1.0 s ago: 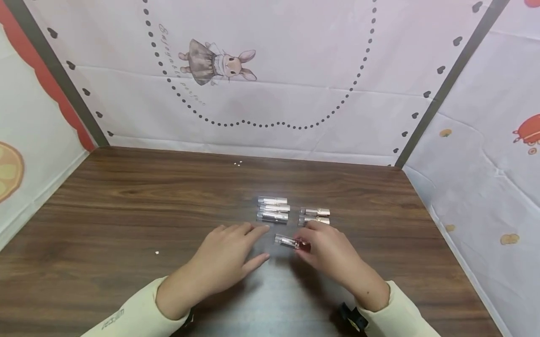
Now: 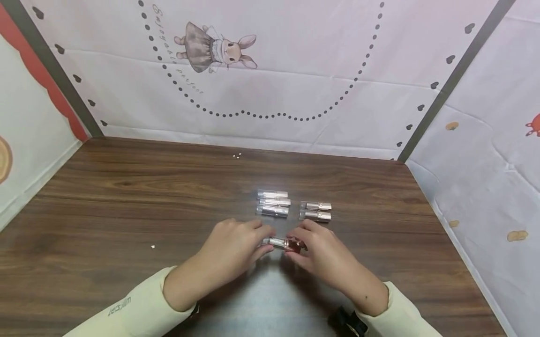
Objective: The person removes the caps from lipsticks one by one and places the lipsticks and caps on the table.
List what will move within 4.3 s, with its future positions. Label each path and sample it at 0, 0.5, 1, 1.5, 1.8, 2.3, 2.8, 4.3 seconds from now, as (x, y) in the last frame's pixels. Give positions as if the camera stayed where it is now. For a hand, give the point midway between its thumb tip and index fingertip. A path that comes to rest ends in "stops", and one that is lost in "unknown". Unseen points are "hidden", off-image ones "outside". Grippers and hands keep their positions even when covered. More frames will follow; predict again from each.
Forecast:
left hand: (262, 241) (263, 244) (265, 246) (264, 247) (264, 247) (264, 248) (265, 247) (266, 252)

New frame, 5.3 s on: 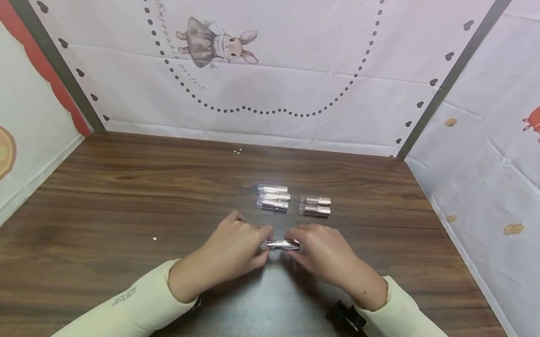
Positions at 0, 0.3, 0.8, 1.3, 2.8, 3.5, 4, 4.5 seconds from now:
left hand: (257, 244) (259, 244) (258, 245) (260, 246) (254, 253) stops
right hand: (277, 247) (280, 247) (283, 250) (281, 249) (270, 257) stops

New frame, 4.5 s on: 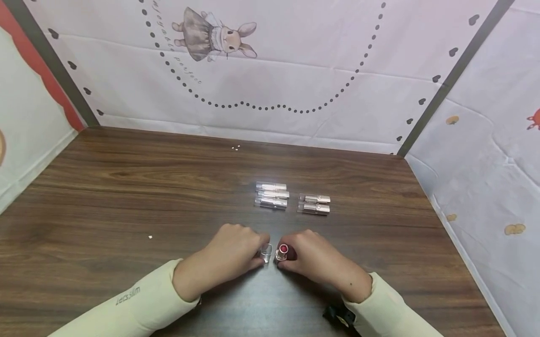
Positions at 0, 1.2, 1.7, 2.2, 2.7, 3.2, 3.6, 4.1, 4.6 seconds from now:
rose gold lipstick: (316, 209) (316, 209) (314, 212) (309, 214) (295, 218) (290, 222) (286, 226) (283, 230) (281, 231)
clear lipstick cap: (305, 208) (306, 208) (304, 210) (300, 211) (284, 216) (277, 220) (274, 224) (272, 230) (269, 230)
left hand: (250, 254) (250, 256) (249, 255) (249, 256) (245, 248) (241, 221) (265, 225) (266, 229) (264, 231)
right hand: (270, 260) (309, 211) (306, 215) (301, 217) (287, 221) (281, 224) (275, 229) (271, 232) (271, 233)

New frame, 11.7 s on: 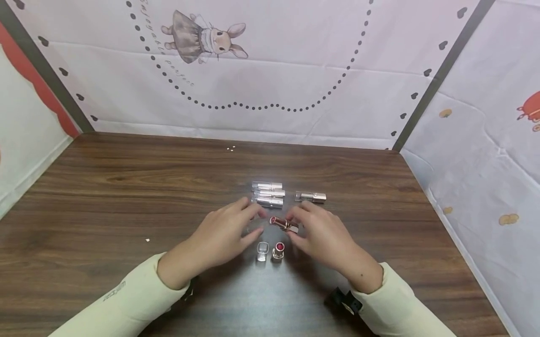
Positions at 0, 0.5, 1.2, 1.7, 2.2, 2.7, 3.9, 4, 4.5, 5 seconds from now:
rose gold lipstick: (284, 225) (279, 230) (279, 234) stops
clear lipstick cap: (258, 223) (257, 228) (261, 233) (261, 234) (261, 233) (261, 234) (262, 235) stops
rose gold lipstick: (313, 198) (313, 198) (313, 198) (313, 198) (313, 198) (313, 198) (309, 200) (308, 201) (294, 209) (286, 213)
clear lipstick cap: (303, 197) (303, 197) (303, 197) (303, 197) (303, 197) (303, 197) (301, 198) (299, 200) (284, 206) (276, 211)
left hand: (255, 224) (251, 228) (252, 237) stops
right hand: (276, 229) (271, 235) (269, 241) (272, 242) (271, 242) (281, 224) (299, 202) (299, 202) (282, 212) (275, 215)

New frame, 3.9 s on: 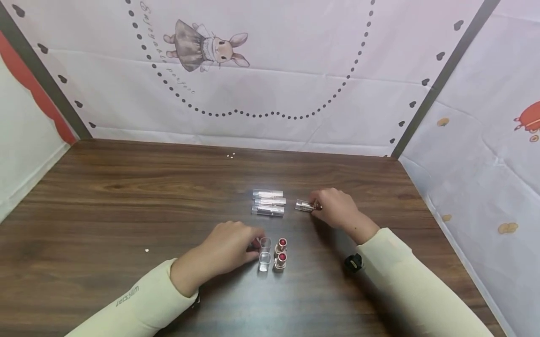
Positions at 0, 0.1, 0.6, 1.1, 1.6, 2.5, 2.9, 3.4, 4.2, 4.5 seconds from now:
rose gold lipstick: (310, 207) (309, 208) (296, 217) (288, 221) (288, 223) (283, 231) (283, 227) (283, 228) (283, 230) (280, 234)
clear lipstick cap: (302, 205) (301, 207) (286, 214) (278, 219) (277, 221) (271, 231) (269, 227) (269, 227) (269, 230) (268, 234)
left hand: (250, 249) (251, 248) (251, 249) (251, 245) (255, 220) (263, 230) (260, 228) (259, 228) (261, 229) (262, 232)
right hand: (300, 209) (300, 209) (284, 220) (277, 223) (276, 226) (270, 234) (271, 232) (272, 231) (271, 231) (269, 235)

